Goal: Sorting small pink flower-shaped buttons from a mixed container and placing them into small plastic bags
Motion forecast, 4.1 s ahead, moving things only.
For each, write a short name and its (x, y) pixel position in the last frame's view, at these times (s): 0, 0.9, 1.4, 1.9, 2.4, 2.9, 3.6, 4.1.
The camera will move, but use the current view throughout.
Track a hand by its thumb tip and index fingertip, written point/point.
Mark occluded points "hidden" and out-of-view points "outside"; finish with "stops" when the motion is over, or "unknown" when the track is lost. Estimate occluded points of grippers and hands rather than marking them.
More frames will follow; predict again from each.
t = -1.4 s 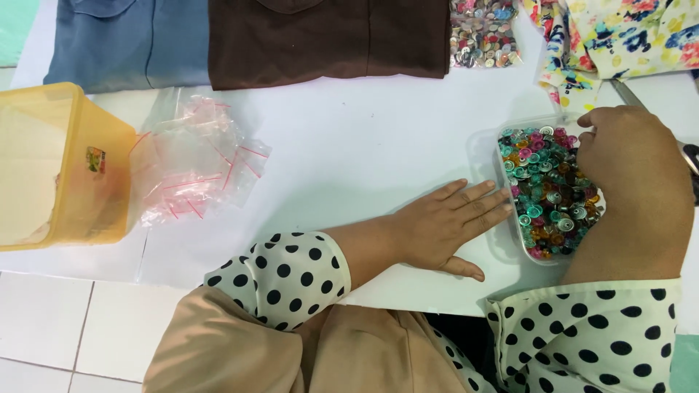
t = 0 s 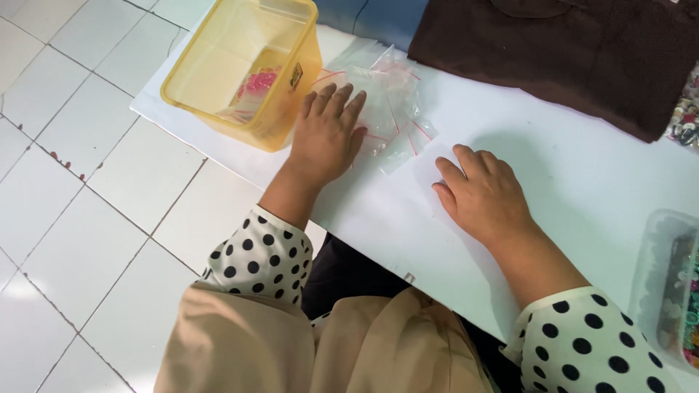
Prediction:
small clear zip bag with red seal: hidden (423, 144) (480, 194) (502, 197) (507, 201) (517, 198) (536, 198) (526, 181)
left hand: (361, 130)/(363, 95) (397, 171)/(405, 139) (437, 214)/(445, 209) (501, 225)/(535, 174) (506, 226)/(525, 182) (506, 218)/(521, 180) (521, 216)/(568, 169) (505, 191)/(548, 153)
right hand: (441, 184)/(442, 164) (433, 184)/(432, 159) (475, 225)/(481, 218) (518, 214)/(533, 184) (517, 215)/(535, 195) (534, 200)/(549, 188) (547, 197)/(552, 200) (552, 193)/(555, 184)

